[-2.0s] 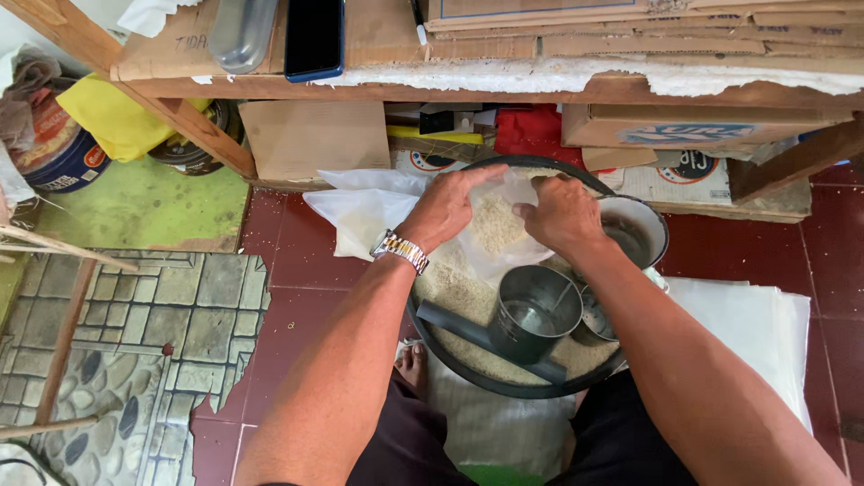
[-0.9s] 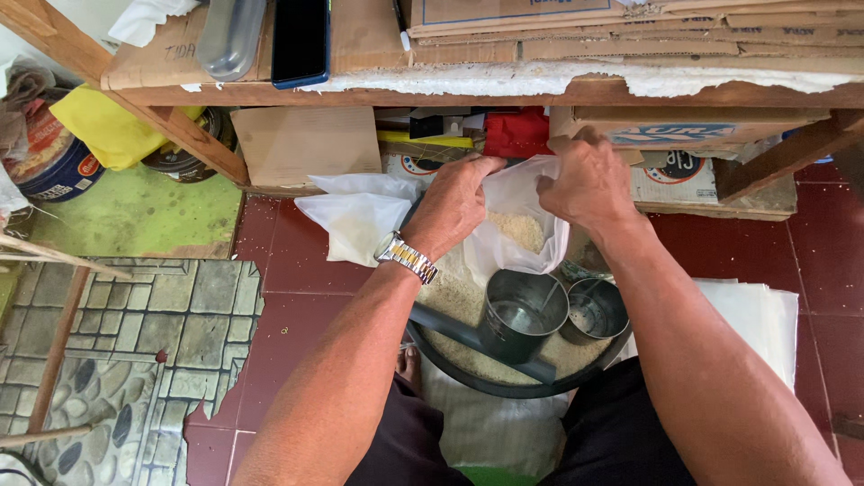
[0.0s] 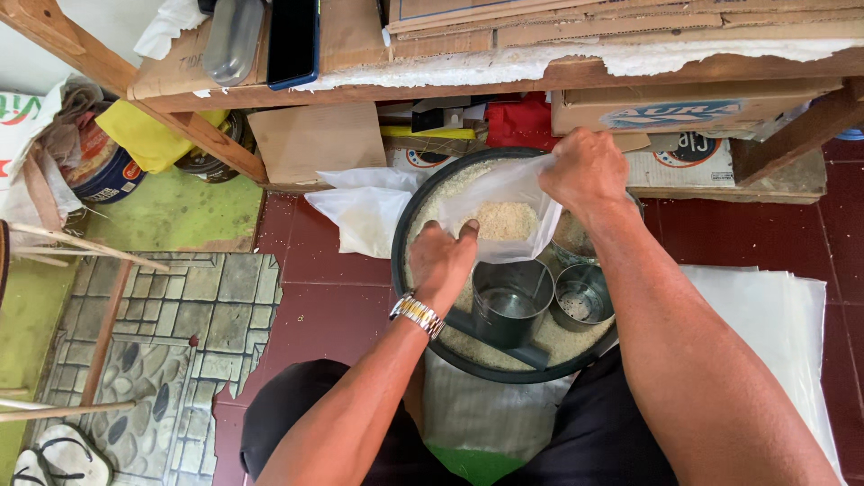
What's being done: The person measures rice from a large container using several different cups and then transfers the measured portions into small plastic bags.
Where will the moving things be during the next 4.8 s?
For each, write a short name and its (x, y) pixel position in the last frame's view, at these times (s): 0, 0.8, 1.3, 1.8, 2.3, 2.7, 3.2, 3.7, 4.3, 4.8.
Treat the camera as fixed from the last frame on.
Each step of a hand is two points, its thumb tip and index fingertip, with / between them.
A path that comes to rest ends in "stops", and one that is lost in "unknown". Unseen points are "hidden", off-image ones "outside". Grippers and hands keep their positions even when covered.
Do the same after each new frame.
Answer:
translucent plastic bag of rice: (502, 216) (505, 199) (475, 170) (485, 176) (491, 171) (496, 178) (500, 177) (490, 162) (510, 121) (563, 231)
left hand: (475, 227)/(452, 242) (421, 227)/(407, 217) (375, 137)/(334, 126) (316, 96)/(351, 118) (424, 89)/(413, 123) (457, 108)/(438, 95) (416, 130)/(413, 126) (370, 96)/(359, 93) outside/(331, 37) (429, 132)/(445, 176)
right hand: (563, 168)/(557, 177) (591, 126)/(571, 133) (596, 80)/(644, 104) (588, 135)/(595, 176) (596, 157)/(600, 176) (589, 174)/(609, 198) (586, 174)/(581, 161) (616, 123)/(642, 151) outside/(817, 21) (764, 137)/(837, 223)

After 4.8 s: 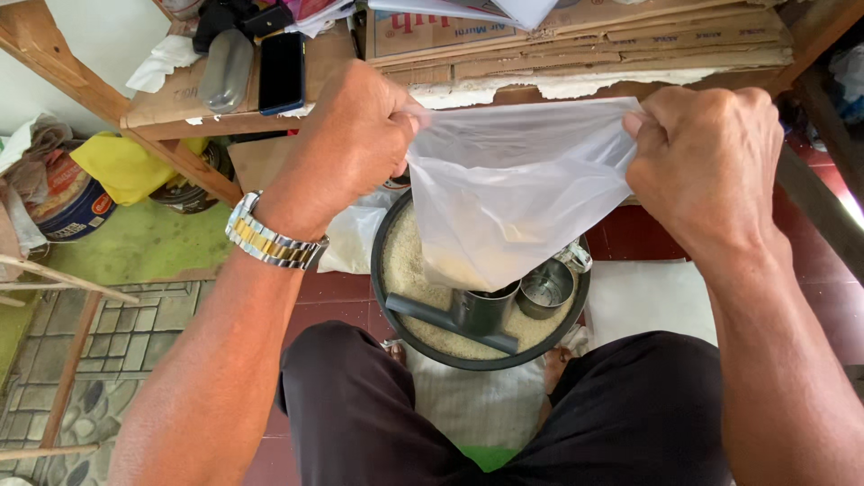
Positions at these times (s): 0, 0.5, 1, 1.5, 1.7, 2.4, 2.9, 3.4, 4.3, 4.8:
translucent plastic bag of rice: (510, 192) (520, 188) (518, 182) (485, 174) (465, 171) (461, 126) (473, 140) (468, 141) (456, 169) (455, 179)
large metal measuring cup: (483, 305) (483, 305) (483, 305) (483, 305) (483, 305) (468, 258) (454, 255) stops
left hand: (407, 120)/(420, 154) (419, 118)/(422, 148) (419, 116)/(389, 165) (371, 86)/(392, 85) (445, 272)/(457, 268) (434, 302)/(452, 298) (419, 244)/(411, 231) (387, 132)/(381, 118) (362, 156)/(366, 170) (352, 151)/(364, 166)
right hand: (638, 119)/(684, 166) (663, 121)/(654, 132) (554, 229)/(552, 164) (566, 144)/(557, 153) (547, 152)/(527, 161) (531, 89)/(564, 136) (515, 89)/(543, 133) (516, 79)/(546, 126) (539, 127)/(540, 134) (549, 143)/(566, 94)

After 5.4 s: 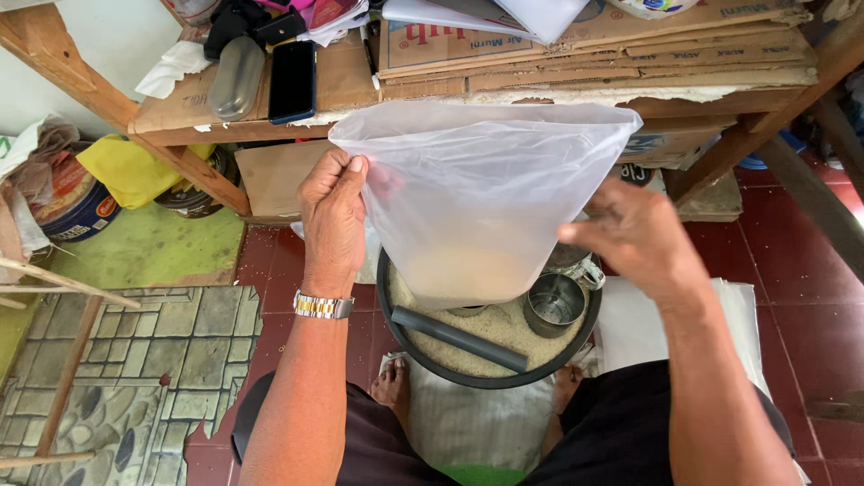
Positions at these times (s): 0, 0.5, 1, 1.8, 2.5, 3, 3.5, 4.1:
translucent plastic bag of rice: (478, 200) (474, 210) (472, 193) (470, 250) (472, 272) (474, 269) (480, 265) (455, 276)
left hand: (359, 159)/(364, 185) (363, 160)/(369, 175) (403, 225)/(400, 242) (407, 255)/(405, 263) (443, 297)/(442, 227) (451, 299)/(450, 260) (455, 281)/(448, 275) (417, 270)/(407, 284)
right hand: (557, 234)/(558, 204) (532, 226)/(532, 213) (542, 219)/(538, 235) (503, 277)/(522, 233) (533, 274)/(525, 276) (501, 296)/(491, 265) (508, 278)/(506, 277) (515, 261)/(506, 260)

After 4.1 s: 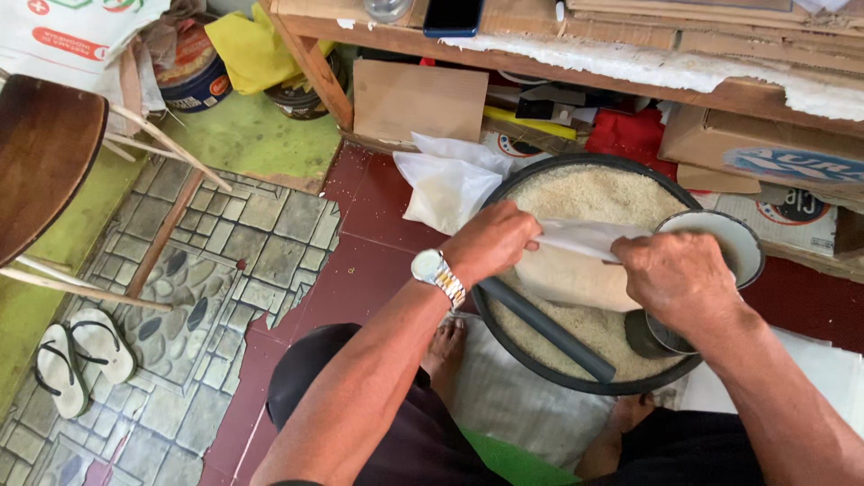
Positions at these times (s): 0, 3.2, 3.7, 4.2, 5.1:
translucent plastic bag of rice: (574, 265) (433, 218) (442, 236) (446, 230) (446, 220)
large metal measuring cup: (575, 284) (575, 284) (575, 284) (575, 284) (588, 270)
left hand: (534, 245)/(519, 256) (469, 217)/(421, 199) (405, 213)/(418, 206) (423, 206)/(438, 203) (568, 249)/(571, 248)

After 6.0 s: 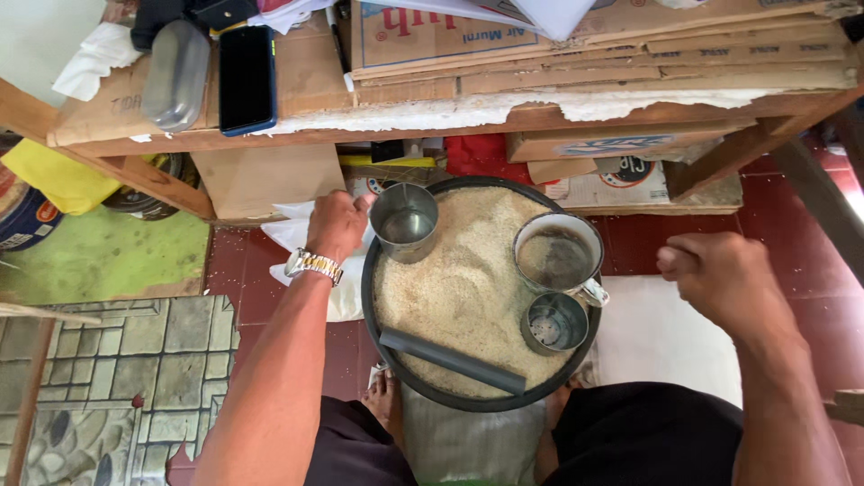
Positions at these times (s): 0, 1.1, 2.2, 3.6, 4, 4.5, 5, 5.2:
small metal measuring cup: (555, 323) (555, 323) (555, 323) (463, 272) (477, 269) stops
green and white enamel mug: (558, 254) (566, 210) (515, 253) (559, 223) (578, 235) (557, 234) (563, 228) (566, 227)
left hand: (376, 195)/(357, 227) (431, 274)/(396, 275) (503, 256)/(478, 246) (450, 282)/(442, 280) (469, 282)/(454, 272) (442, 295)/(442, 294) (464, 312)/(464, 299) (437, 293)/(438, 285)
right hand: (662, 261)/(662, 274) (569, 242)/(578, 249) (527, 268)/(540, 277) (604, 246)/(619, 263) (602, 253)/(623, 276) (577, 250)/(597, 270) (581, 246)/(597, 262) (587, 246)/(603, 263)

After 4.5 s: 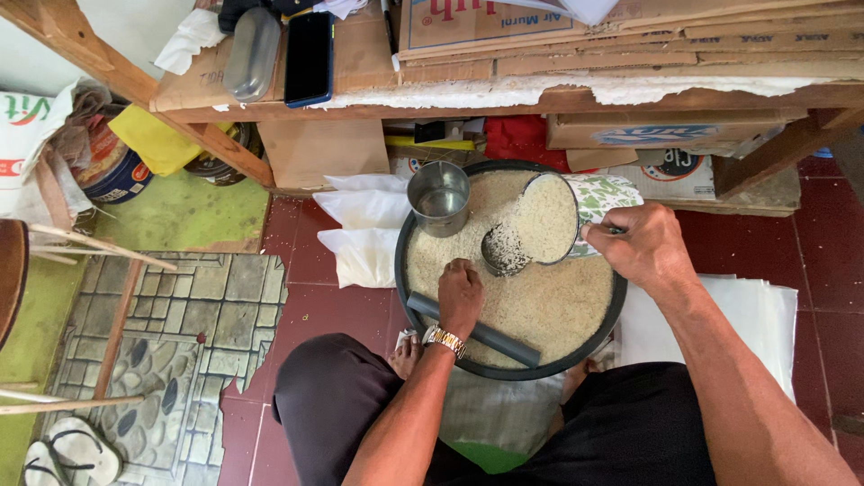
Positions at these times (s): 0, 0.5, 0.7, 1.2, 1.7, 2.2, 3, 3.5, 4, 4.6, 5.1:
green and white enamel mug: (578, 216) (584, 212) (585, 210) (572, 215) (576, 211) (575, 203) (579, 201) (570, 200) stops
left hand: (468, 270)/(468, 270) (479, 277)/(482, 268) (455, 257)/(459, 252) (412, 246)/(399, 260) (412, 254)/(415, 246) (414, 282)/(412, 282) (425, 283)/(426, 290) (423, 280)/(418, 285) (426, 280)/(417, 285) (381, 238)/(385, 254) (294, 210)/(301, 208)
right hand: (594, 232)/(612, 252) (599, 228)/(613, 244) (603, 227)/(617, 245) (584, 229)/(621, 250) (590, 225)/(602, 239) (588, 221)/(600, 237) (584, 229)/(599, 240) (575, 231)/(590, 239) (582, 229)/(596, 242) (576, 230)/(592, 238) (584, 228)/(613, 249)

